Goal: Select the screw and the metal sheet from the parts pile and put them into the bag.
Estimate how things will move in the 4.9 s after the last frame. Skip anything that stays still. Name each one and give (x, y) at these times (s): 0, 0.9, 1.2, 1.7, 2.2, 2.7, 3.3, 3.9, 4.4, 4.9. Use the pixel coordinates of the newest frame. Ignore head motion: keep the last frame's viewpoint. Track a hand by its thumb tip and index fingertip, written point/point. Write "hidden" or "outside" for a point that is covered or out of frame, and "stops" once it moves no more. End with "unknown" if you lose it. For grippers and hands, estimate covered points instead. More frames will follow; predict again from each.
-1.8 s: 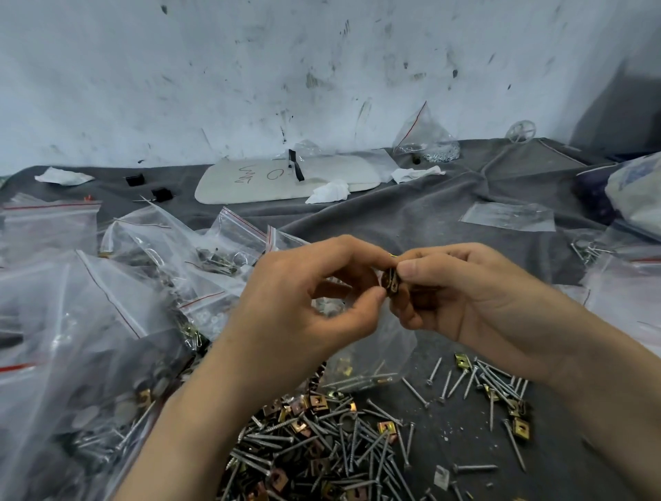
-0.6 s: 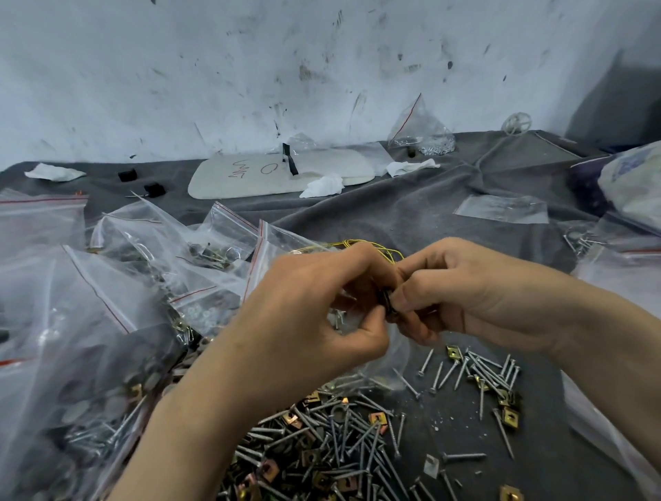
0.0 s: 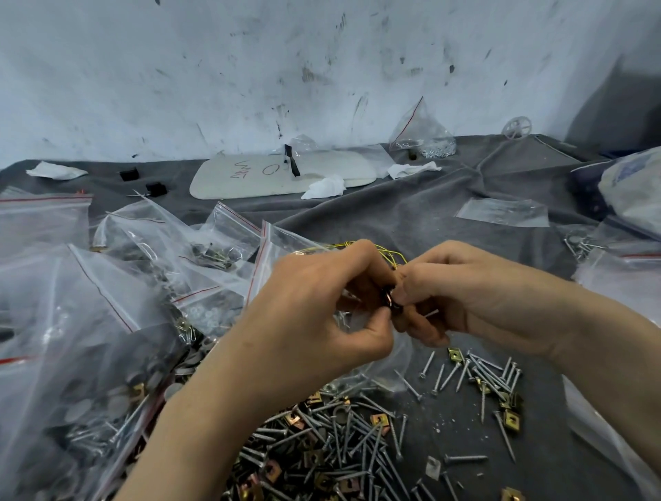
small clear zip bag with red seal: (372, 364) hidden hidden (366, 367) (372, 350) (372, 355) (365, 360) (361, 361) (361, 355) (348, 358)
gold square metal clip: (391, 300) (390, 314) (393, 316) (377, 279) (384, 269) (385, 282) (386, 290) hidden hidden (361, 265)
left hand: (384, 315)/(393, 292) (398, 331)/(399, 317) (393, 335)/(408, 322) (393, 283)/(373, 283) (396, 276)/(411, 265) (389, 292)/(415, 273) (390, 293)/(408, 285) (397, 290)/(404, 288) (406, 268)/(397, 281) (364, 246)/(370, 264)
right hand: (393, 311)/(401, 334) (391, 324)/(408, 346) (401, 334)/(405, 350) (391, 285)/(384, 307) (400, 291)/(400, 298) (387, 284)/(377, 297) (389, 302)/(375, 311) (393, 301)/(356, 292) (391, 278)/(365, 280) (346, 280)/(365, 254)

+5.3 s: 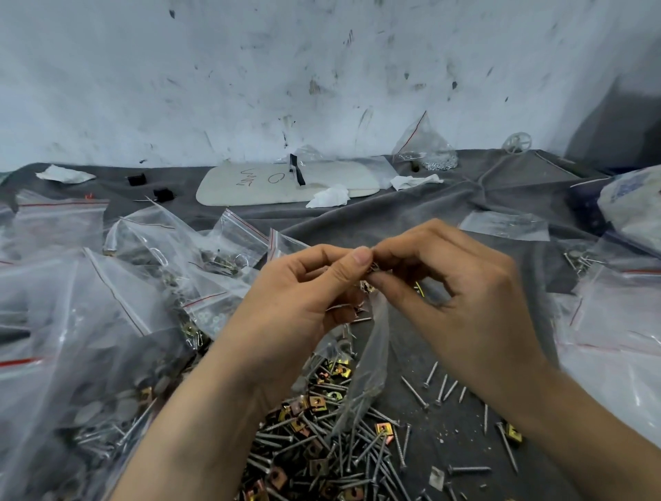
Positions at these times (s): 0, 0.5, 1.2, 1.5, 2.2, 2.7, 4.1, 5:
small clear zip bag with red seal: (362, 362) (381, 366) (386, 364) (386, 363) (389, 363) (395, 362) (397, 357) (400, 357)
gold square metal clip: (370, 271) (388, 281) (380, 274) (393, 266) (403, 279) (412, 286) (406, 289) (411, 287)
left hand: (375, 264)/(385, 275) (387, 269)/(402, 298) (384, 251)/(412, 274) (383, 249)/(417, 268) (405, 302)/(413, 289) (417, 300)/(430, 285) (408, 300)/(414, 295) (412, 296)/(417, 287)
right hand: (369, 272)/(372, 258) (369, 288)/(384, 268) (365, 288)/(385, 259) (375, 285)/(389, 244) (409, 300)/(411, 274) (408, 316)/(418, 264) (409, 305)/(408, 257) (417, 304)/(425, 253)

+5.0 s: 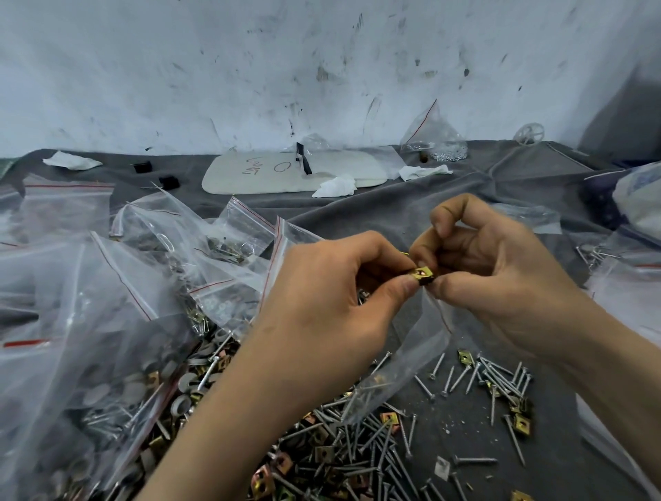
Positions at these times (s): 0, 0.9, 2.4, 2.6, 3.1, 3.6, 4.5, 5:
small clear zip bag with red seal: (410, 346) (430, 318) (299, 298) (321, 303) (330, 314) (344, 325) (302, 284) (313, 294)
gold square metal clip: (422, 275) hidden (390, 216) (356, 198) (372, 230) hidden hidden hidden
left hand: (425, 283)/(429, 275) (462, 391)/(436, 301) (306, 231)/(297, 239) (345, 246)/(341, 245) (357, 260)/(367, 238) (375, 278)/(351, 273) (306, 209)/(294, 222) (322, 227)/(310, 242)
right hand: (428, 293)/(437, 241) (423, 232)/(424, 243) (388, 217)/(383, 219) (363, 196)/(355, 202) (374, 224)/(369, 233) (377, 274)/(376, 277) (315, 395)/(306, 375) (346, 362)/(354, 354)

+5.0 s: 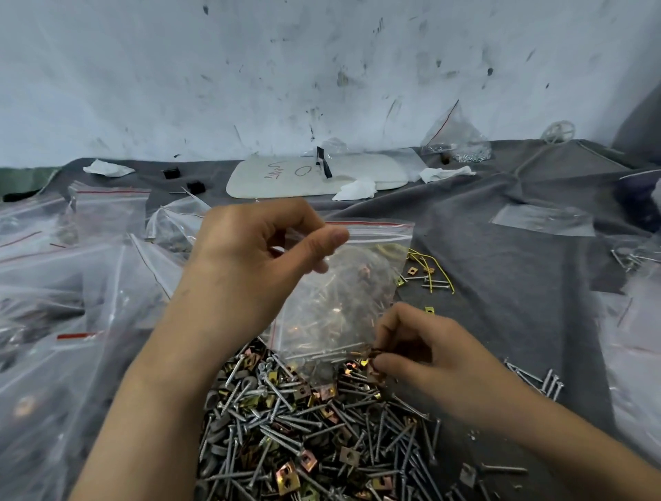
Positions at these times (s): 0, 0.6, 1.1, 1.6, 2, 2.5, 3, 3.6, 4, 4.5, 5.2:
small clear zip bag with red seal: (339, 294) (374, 313) (378, 311) (384, 309) (386, 314) (378, 302) (391, 319) (404, 318) (407, 314) (391, 293) (349, 311)
gold square metal clip: (374, 363) (432, 251) (439, 264) (438, 239) (420, 246) (391, 251) (413, 268) (417, 363) (395, 365) (404, 349) (372, 359)
gold square metal clip: hidden hidden hidden (444, 231) (426, 245) (443, 219) (413, 252) (423, 253) (435, 256) hidden hidden
left hand: (348, 229)/(336, 244) (390, 269)/(390, 272) (400, 260)/(404, 257) (399, 253)/(401, 254) (418, 249)/(421, 252) (386, 239)/(390, 252) (405, 250)/(402, 256) (416, 249)/(421, 255) (414, 268)/(418, 270) (385, 222)/(388, 233) (373, 218)/(377, 231)
right hand: (369, 364)/(377, 355) (422, 237)/(417, 234) (424, 249)/(409, 250) (460, 243)/(423, 225) (410, 276)/(411, 242) (429, 230)/(444, 212) (417, 267)/(403, 254) (405, 270)/(416, 246) (426, 266)/(415, 252) (507, 212)/(494, 220) (398, 426)/(398, 415)

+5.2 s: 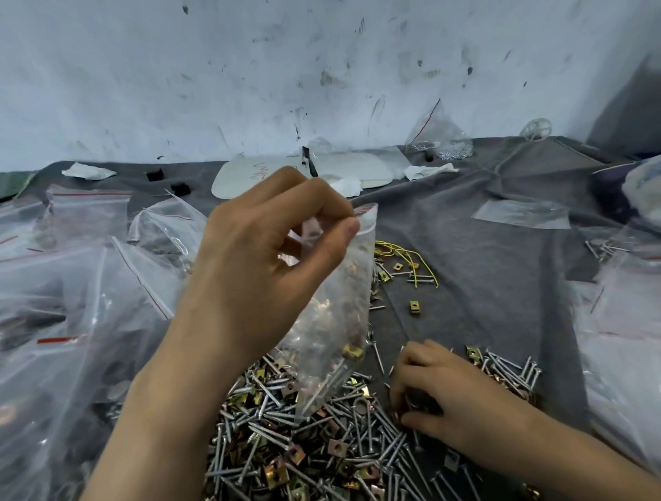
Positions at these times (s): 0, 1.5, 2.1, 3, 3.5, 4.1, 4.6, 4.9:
small clear zip bag with red seal: (330, 305) (326, 268) (303, 260) (299, 263) (224, 233) (192, 227) (174, 233) (216, 243)
clear zip bag filled with hardware: (322, 302) (322, 302) (322, 302) (322, 302) (286, 295) (281, 224) hidden hidden
gold square metal clip: (353, 350) (353, 318) (328, 308) (318, 315) (258, 290) (222, 285) (204, 286) (240, 289)
left hand: (352, 214)/(355, 227) (312, 194)/(315, 195) (282, 188)/(283, 189) (289, 191)/(291, 192) (182, 154)/(188, 158) (138, 145)/(140, 147) (132, 151)/(141, 150) (206, 177)/(203, 181)
right hand: (384, 417)/(384, 407) (375, 348)/(355, 344) (356, 359)/(344, 347) (316, 364)/(299, 354) (276, 356)/(306, 274) (298, 230)/(289, 231) (292, 226)/(292, 220) (316, 264)/(312, 261)

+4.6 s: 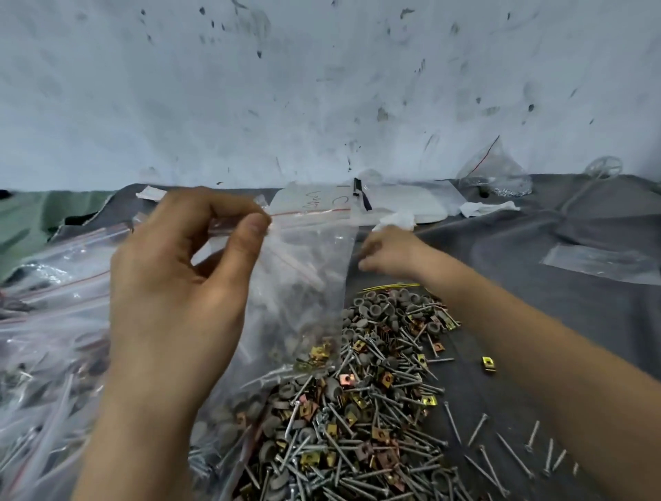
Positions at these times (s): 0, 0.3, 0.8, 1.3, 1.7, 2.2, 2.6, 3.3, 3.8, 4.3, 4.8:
small clear zip bag with red seal: (291, 294) (320, 300) (424, 299) (413, 291) (388, 286) (424, 305) (400, 297) (421, 316) (417, 303) (416, 310) (412, 315)
gold square metal clip: (319, 353) (342, 352) (449, 351) (438, 343) (403, 339) (427, 356) (412, 344) hidden hidden hidden hidden
gray round plastic cap: hidden hidden hidden hidden hidden hidden hidden (455, 214) (431, 346) (433, 353) (430, 358)
left hand: (260, 212)/(271, 212) (312, 231)/(315, 238) (417, 255)/(428, 258) (394, 242)/(406, 242) (368, 237)/(384, 236) (413, 263)/(425, 267) (384, 250)/(396, 250) (412, 268)/(418, 272) (398, 256)/(410, 255) (401, 261)/(413, 265) (402, 268)/(405, 272)
right hand: (356, 265)/(354, 257) (379, 306)/(374, 302) (423, 244)/(430, 228) (456, 223)/(455, 225) (434, 328)/(432, 327) (453, 211)/(459, 209) (422, 265)/(415, 262) (447, 216)/(463, 207) (410, 295)/(403, 295) (395, 316)/(391, 312) (422, 272)/(412, 261)

